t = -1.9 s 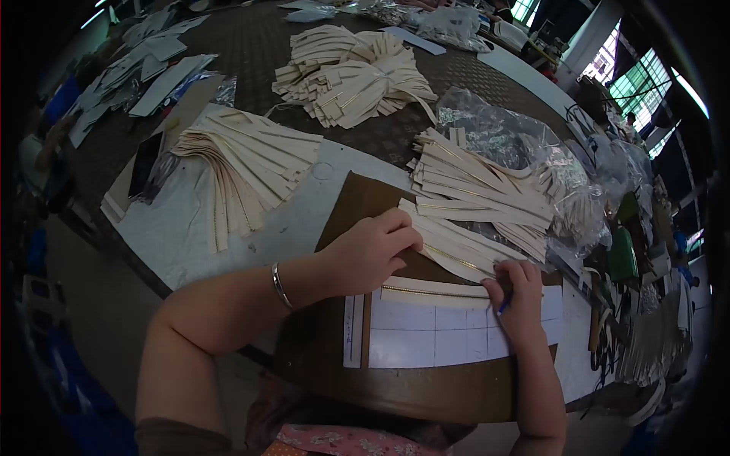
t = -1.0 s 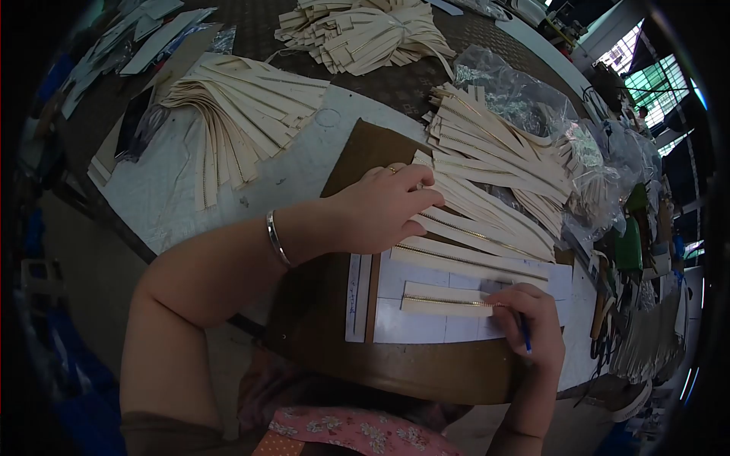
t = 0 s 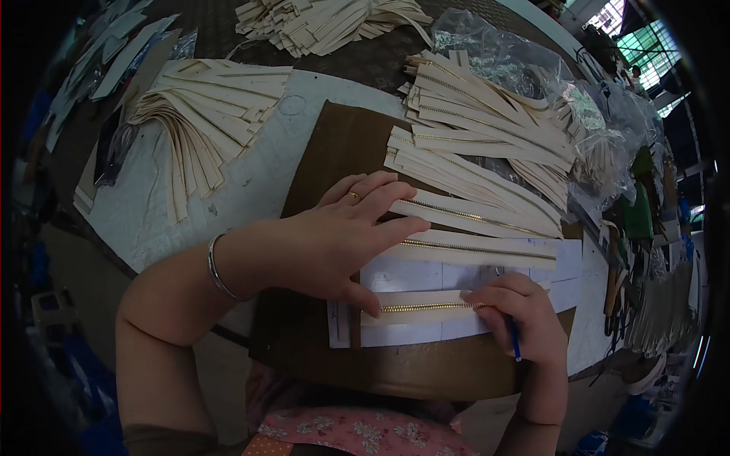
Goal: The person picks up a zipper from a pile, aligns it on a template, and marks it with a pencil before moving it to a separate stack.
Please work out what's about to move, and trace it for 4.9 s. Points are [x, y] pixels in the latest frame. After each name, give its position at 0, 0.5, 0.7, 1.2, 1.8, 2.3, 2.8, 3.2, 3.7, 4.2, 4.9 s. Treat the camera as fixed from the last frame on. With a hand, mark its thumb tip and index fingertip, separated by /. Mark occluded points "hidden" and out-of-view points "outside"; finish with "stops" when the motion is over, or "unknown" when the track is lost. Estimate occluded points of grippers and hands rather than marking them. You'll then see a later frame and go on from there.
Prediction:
blue pen: [513, 336] [557, 305] [555, 302] [589, 305] [575, 292] [578, 294] [572, 296] [572, 294] [563, 302] [553, 265] [580, 309]
cream zipper with gold teeth: [439, 307] [456, 308] [459, 306] [452, 305] [436, 302] [435, 300] [432, 300] [433, 299] [453, 296] [461, 269] [471, 272]
cream zipper with gold teeth: [470, 249] [470, 249] [470, 249] [470, 249] [470, 249] [470, 249] [470, 249] [470, 249] [470, 249] [460, 237] [467, 241]
cream zipper with gold teeth: [473, 217] [473, 217] [473, 217] [473, 217] [473, 217] [473, 217] [473, 217] [473, 217] [473, 217] [470, 215] [488, 229]
left hand: [369, 307]/[421, 228] [370, 308]/[419, 234] [369, 312]/[419, 236] [369, 311]/[422, 238] [357, 313]/[412, 234] [367, 313]/[412, 237] [366, 312]/[411, 236] [366, 312]/[411, 236] [371, 296]/[414, 232] [395, 208]/[407, 195] [401, 205]/[424, 191]
right hand: [479, 314]/[474, 296] [538, 276]/[543, 267] [540, 270]/[546, 263] [592, 271]/[566, 282] [567, 264]/[547, 279] [571, 267]/[550, 281] [556, 270]/[543, 299] [555, 270]/[543, 299] [542, 292]/[556, 272] [547, 246]/[559, 234] [584, 266]/[582, 258]

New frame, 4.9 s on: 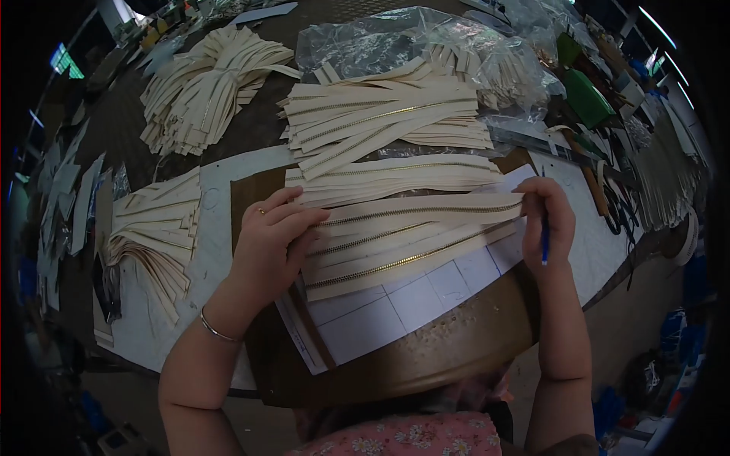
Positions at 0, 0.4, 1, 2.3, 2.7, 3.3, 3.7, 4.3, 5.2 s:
cream zipper with gold teeth: [405, 261] [396, 265] [401, 311] stops
cream zipper with gold teeth: [405, 230] [419, 229] [427, 252] hidden hidden hidden hidden hidden hidden
cream zipper with gold teeth: [416, 210] [418, 210] [405, 225] hidden hidden hidden hidden hidden hidden
left hand: [312, 237]/[323, 217] [312, 234]/[315, 225] [340, 319]/[356, 308] [193, 365]/[173, 368] [195, 363]/[171, 368] [190, 370]/[169, 365] [215, 357]/[208, 338] [228, 355]/[227, 336] [232, 359]/[227, 340]
right hand: [526, 192]/[518, 187] [535, 191]/[527, 185] [528, 193]/[524, 182] [513, 152]/[511, 144] [528, 166]/[527, 159] [523, 179]/[520, 167] [516, 174]/[517, 163] [527, 170]/[526, 159] [526, 191]/[522, 187]

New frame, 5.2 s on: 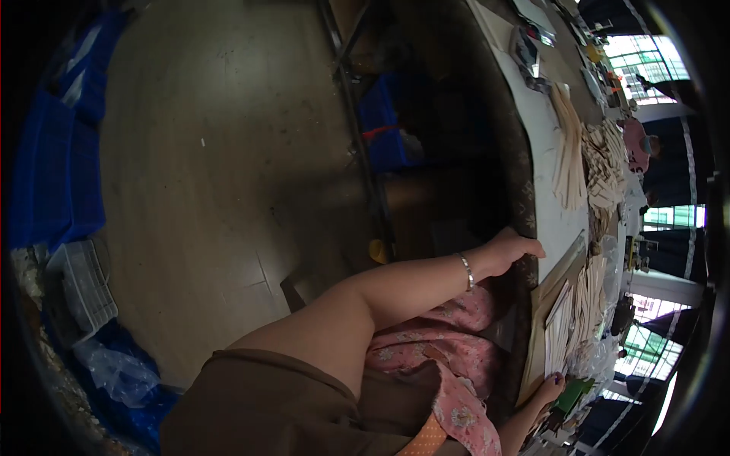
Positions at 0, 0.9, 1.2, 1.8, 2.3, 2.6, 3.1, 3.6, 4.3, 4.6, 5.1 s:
blue pen: hidden [550, 393] [549, 392] [547, 383] [550, 381] [547, 382] [554, 374] [553, 374] [576, 374] [570, 380] [569, 380]
cream zipper with gold teeth: hidden [555, 347] [555, 347] [554, 349] [555, 344] [553, 344] [553, 335] [560, 336] [551, 344] [545, 346] [534, 348]
cream zipper with gold teeth: hidden [561, 333] [561, 333] [552, 342] [547, 341] [547, 334] [539, 331] stops
left hand: [541, 255]/[543, 245] [534, 245]/[530, 247] [519, 302]/[504, 286] [558, 311]/[569, 313] [560, 308]/[569, 316] [564, 303]/[572, 310] [564, 306]/[576, 307] [555, 314]/[576, 308] [553, 316]/[572, 308] [553, 316]/[570, 307] [547, 312]/[567, 304]
right hand: [555, 376]/[554, 373] [556, 382]/[558, 379] [556, 380]/[560, 371] [548, 370]/[555, 367] [549, 368]/[557, 365] [547, 369]/[555, 365] [551, 361]/[558, 356] [550, 361]/[555, 357] [585, 378]/[572, 367] [577, 373]/[562, 371] [576, 365]/[562, 368]

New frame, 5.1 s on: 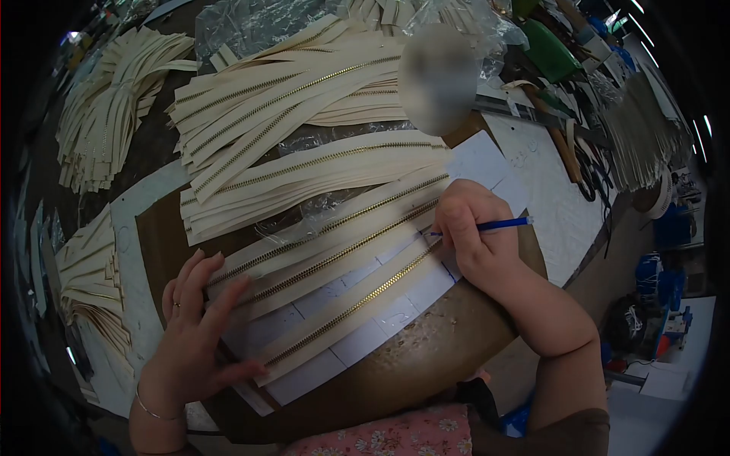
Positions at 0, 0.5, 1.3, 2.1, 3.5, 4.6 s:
blue pen: [488, 226] [488, 227] [492, 227] [473, 236] [483, 406] [438, 381]
cream zipper with gold teeth: [365, 301] [364, 299] [363, 296] [352, 290] [344, 273] [344, 273]
cream zipper with gold teeth: [348, 250] [348, 250] [348, 250] [339, 253] [337, 237] [337, 237]
cream zipper with gold teeth: [336, 222] [336, 222] [336, 222] [331, 223] [325, 210] [325, 210]
cream zipper with gold teeth: hidden hidden hidden hidden [363, 375] [345, 363]
white gridded paper template: [374, 277] [374, 277] [374, 277] [374, 277] [394, 317] [387, 318]
right hand: [444, 204]/[443, 231] [433, 206]/[433, 224] [437, 212]/[455, 244] [438, 237]/[437, 203] [450, 381]/[430, 369] [411, 346]/[386, 340]

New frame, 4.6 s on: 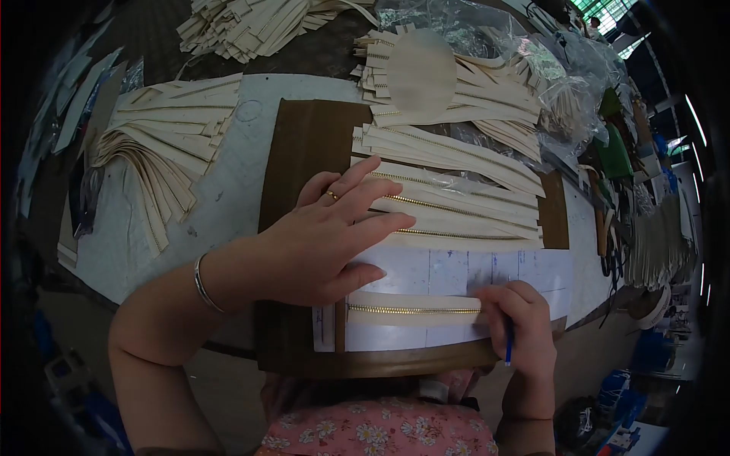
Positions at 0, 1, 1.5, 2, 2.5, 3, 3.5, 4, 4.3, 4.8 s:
blue pen: [509, 339] [539, 301] [569, 294] [562, 299] [561, 300] [570, 302] [562, 306] [560, 311] [554, 332] [551, 230]
cream zipper with gold teeth: [431, 311] [446, 311] [449, 309] [450, 309] [446, 309] [446, 308] [438, 307] [439, 308] [471, 303] [450, 236]
left hand: [367, 271]/[404, 226] [358, 315]/[398, 241] [361, 318]/[395, 241] [359, 315]/[393, 242] [353, 314]/[390, 242] [352, 316]/[383, 239] [344, 314]/[377, 237] [341, 314]/[379, 237] [346, 313]/[359, 285] [344, 195]/[353, 173]
right hand: [492, 308]/[483, 294] [532, 264]/[535, 255] [573, 268]/[541, 295] [561, 271]/[537, 293] [549, 268]/[532, 286] [570, 279]/[538, 302] [539, 285]/[530, 296] [537, 291]/[529, 298] [539, 295]/[542, 289] [533, 204]/[533, 175]

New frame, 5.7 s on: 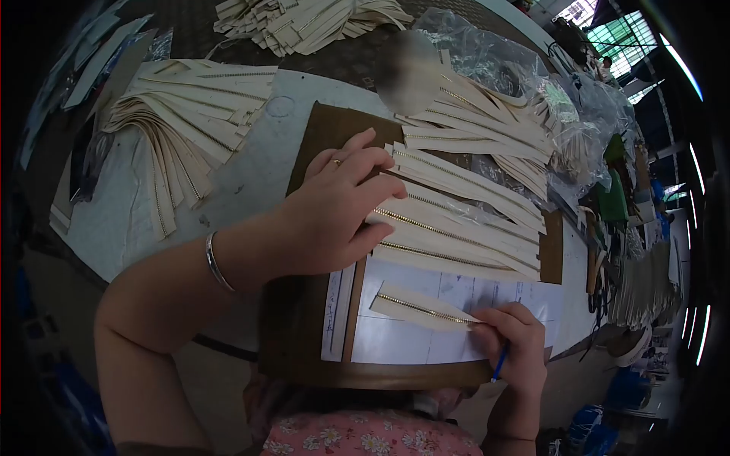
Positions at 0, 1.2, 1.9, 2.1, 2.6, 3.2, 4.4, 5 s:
blue pen: [502, 359] [492, 353] [537, 349] [540, 352] [539, 347] [566, 332] [563, 347] [548, 349]
cream zipper with gold teeth: [439, 315] [433, 320] [441, 324] [446, 322] [464, 321] [455, 326] stops
left hand: [380, 235]/[398, 201] [369, 308]/[409, 251] unknown
right hand: [475, 330]/[478, 316] [463, 330]/[467, 311] [508, 329]/[518, 313] [513, 330]/[523, 315] [528, 317]/[536, 305] [576, 319]/[539, 324] [548, 321]/[538, 330] [534, 324]/[526, 335]

